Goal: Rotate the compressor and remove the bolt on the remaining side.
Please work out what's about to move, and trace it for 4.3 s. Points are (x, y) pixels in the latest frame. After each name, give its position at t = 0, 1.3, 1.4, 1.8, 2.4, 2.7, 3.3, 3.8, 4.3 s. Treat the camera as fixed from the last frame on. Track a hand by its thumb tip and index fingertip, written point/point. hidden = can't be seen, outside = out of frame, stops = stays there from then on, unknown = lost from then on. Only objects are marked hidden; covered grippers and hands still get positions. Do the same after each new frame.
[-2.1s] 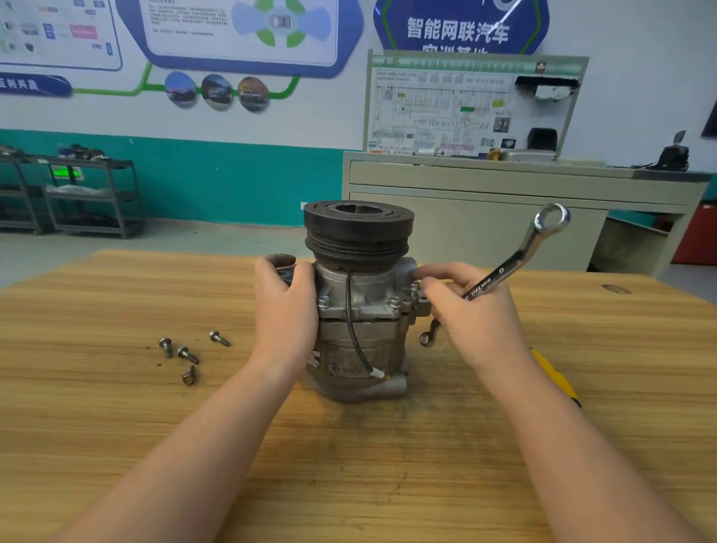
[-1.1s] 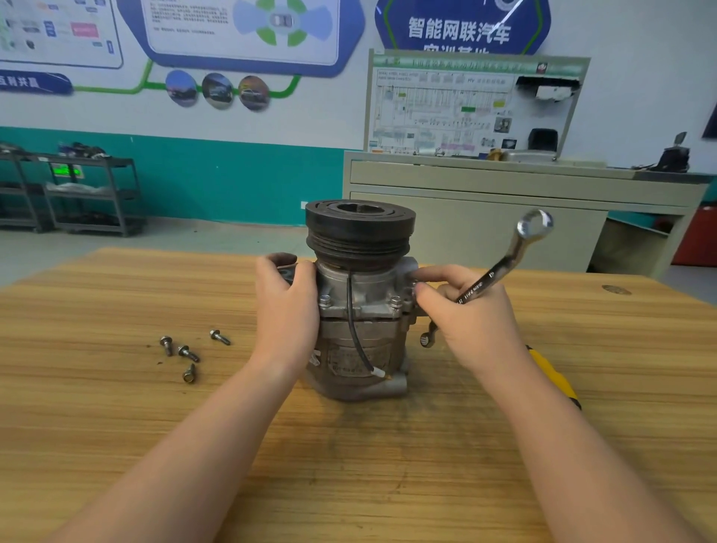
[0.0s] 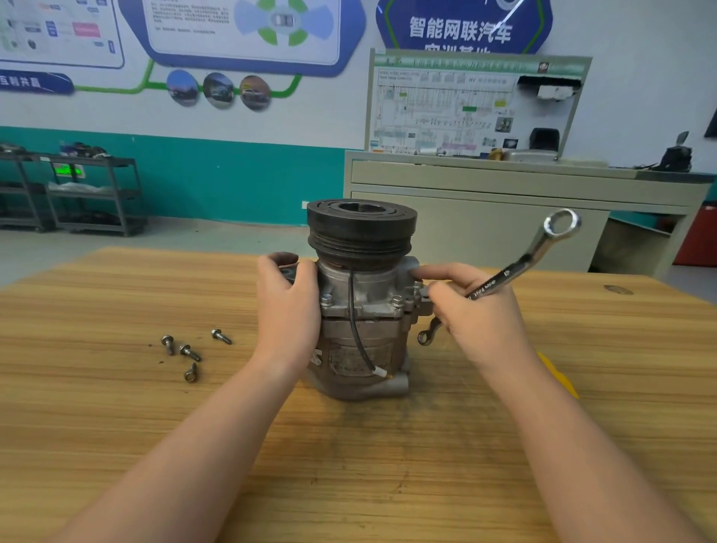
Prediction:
chrome offset ring wrench: (497, 280) (480, 277) (486, 288) (485, 282) (489, 279) (499, 288) (539, 286) (518, 302) (465, 281)
short steel bolt: (418, 288) (417, 285) (416, 285) hidden hidden hidden hidden (188, 340) (188, 340)
left hand: (305, 256)/(298, 249) (305, 256)/(298, 248) (305, 257)/(298, 249) (304, 256)/(297, 248) (301, 241)/(294, 227) (420, 298)/(411, 250) (177, 328)/(159, 330) (255, 233)/(262, 228) (300, 268)/(316, 247)
right hand: (425, 282)/(411, 273) (407, 282)/(419, 290) (419, 284)/(416, 284) (410, 279)/(419, 275) (419, 263)/(420, 275) (409, 263)/(408, 285) (491, 220)/(475, 254) (496, 231)/(444, 269) (448, 258)/(445, 268)

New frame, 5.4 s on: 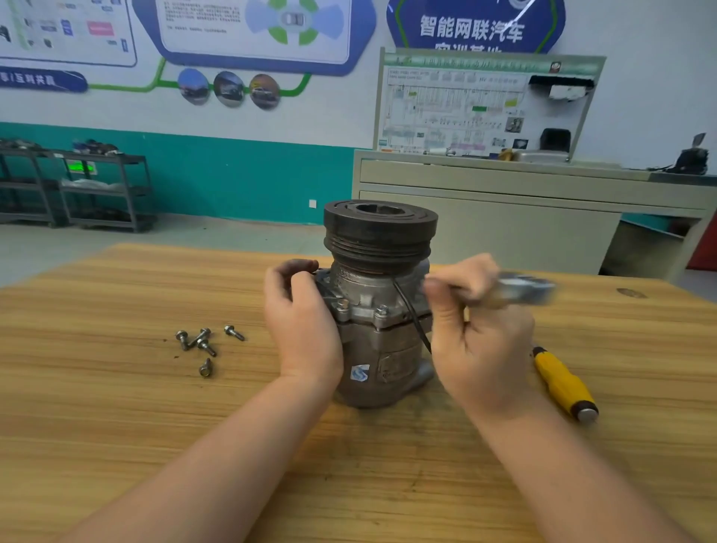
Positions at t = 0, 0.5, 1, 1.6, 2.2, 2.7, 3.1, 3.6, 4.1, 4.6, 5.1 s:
chrome offset ring wrench: (482, 291) (499, 268) (523, 268) (485, 356) (453, 338) (481, 263) (527, 252) (465, 306) (515, 276) (546, 250) (475, 279)
metal compressor with black pulley: (375, 306) (379, 306) (369, 304) (368, 303) (363, 302) (358, 302) (361, 302) (363, 302) stops
left hand: (302, 278)/(314, 262) (309, 276)/(330, 272) (297, 264)/(324, 250) (300, 261)/(326, 253) (311, 261)/(324, 249) (287, 247)/(322, 244) (304, 258)/(325, 245) (305, 263)/(325, 250) stops
right hand: (441, 272)/(428, 281) (502, 256)/(487, 257) (473, 252)/(454, 264) (409, 286)/(432, 327) (424, 260)/(413, 310) (449, 232)/(462, 256) (508, 224)/(491, 243) (406, 276)/(417, 283) (508, 255)/(503, 257) (542, 238)/(528, 247) (434, 266)/(420, 274)

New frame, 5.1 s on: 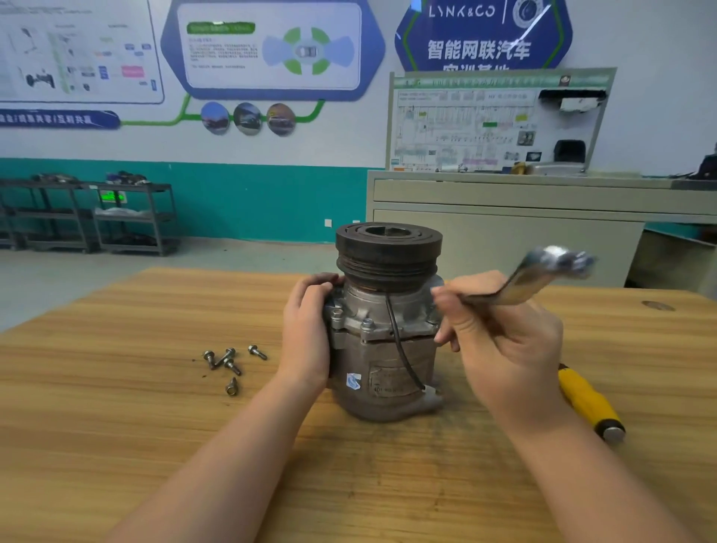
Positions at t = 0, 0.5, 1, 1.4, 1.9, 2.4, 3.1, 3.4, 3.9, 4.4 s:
chrome offset ring wrench: (487, 299) (562, 308) (546, 274) (486, 313) (517, 292) (546, 275) (565, 308) (508, 289) (545, 279) (557, 303)
left hand: (324, 287)/(341, 277) (313, 272)/(347, 278) (302, 277)/(341, 277) (307, 286)/(324, 270) (294, 287)/(313, 274) (325, 285)/(338, 269) (316, 274)/(337, 268) (319, 274)/(343, 270) (320, 275)/(348, 273) (320, 275)/(348, 273)
right hand: (447, 287)/(434, 295) (537, 279)/(518, 285) (533, 260)/(521, 270) (437, 294)/(431, 297) (513, 278)/(502, 274) (536, 255)/(521, 267) (521, 274)/(508, 266) (507, 277)/(493, 273) (504, 263)/(484, 272) (530, 281)/(531, 275)

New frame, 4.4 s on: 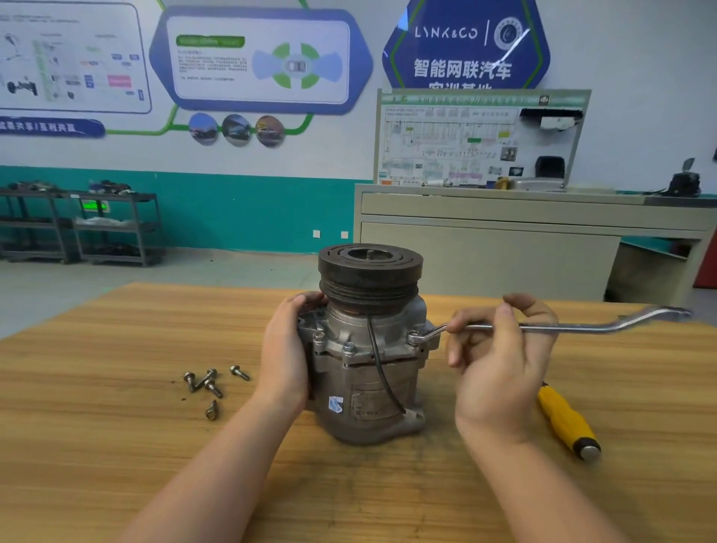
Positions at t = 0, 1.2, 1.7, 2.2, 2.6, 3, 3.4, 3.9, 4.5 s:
chrome offset ring wrench: (532, 328) (420, 363) (510, 308) (471, 351) (539, 332) (508, 313) (533, 306) (402, 366) (396, 352)
left hand: (303, 296)/(331, 294) (307, 299)/(330, 296) (305, 297)/(332, 295) (304, 297)/(329, 294) (309, 298)/(334, 295) (312, 305)/(331, 300) stops
right hand: (507, 306)/(507, 300) (403, 331)/(401, 337) (510, 291)/(494, 295) (422, 319)/(412, 326) (501, 301)/(477, 315) (502, 295)/(484, 300) (514, 283)/(496, 297) (378, 330)/(386, 339) (386, 319)/(389, 337)

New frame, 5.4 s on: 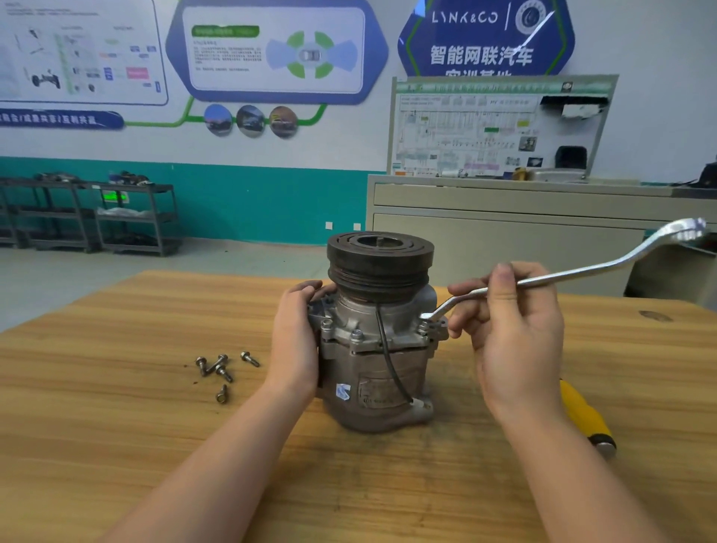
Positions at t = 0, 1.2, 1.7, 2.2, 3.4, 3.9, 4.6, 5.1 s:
chrome offset ring wrench: (538, 280) (532, 285) (425, 349) (501, 306) (474, 335) (492, 307) (531, 311) (500, 351)
left hand: (312, 285)/(329, 279) (311, 288)/(329, 280) (312, 286)/(331, 282) (312, 289)/(332, 282) (318, 298)/(334, 284) stops
right hand: (500, 263)/(490, 273) (519, 274)/(491, 272) (398, 324)/(398, 325) (499, 289)/(485, 290) (437, 302)/(418, 321) (480, 294)/(472, 288) (476, 284)/(450, 299) (456, 297)/(432, 306)

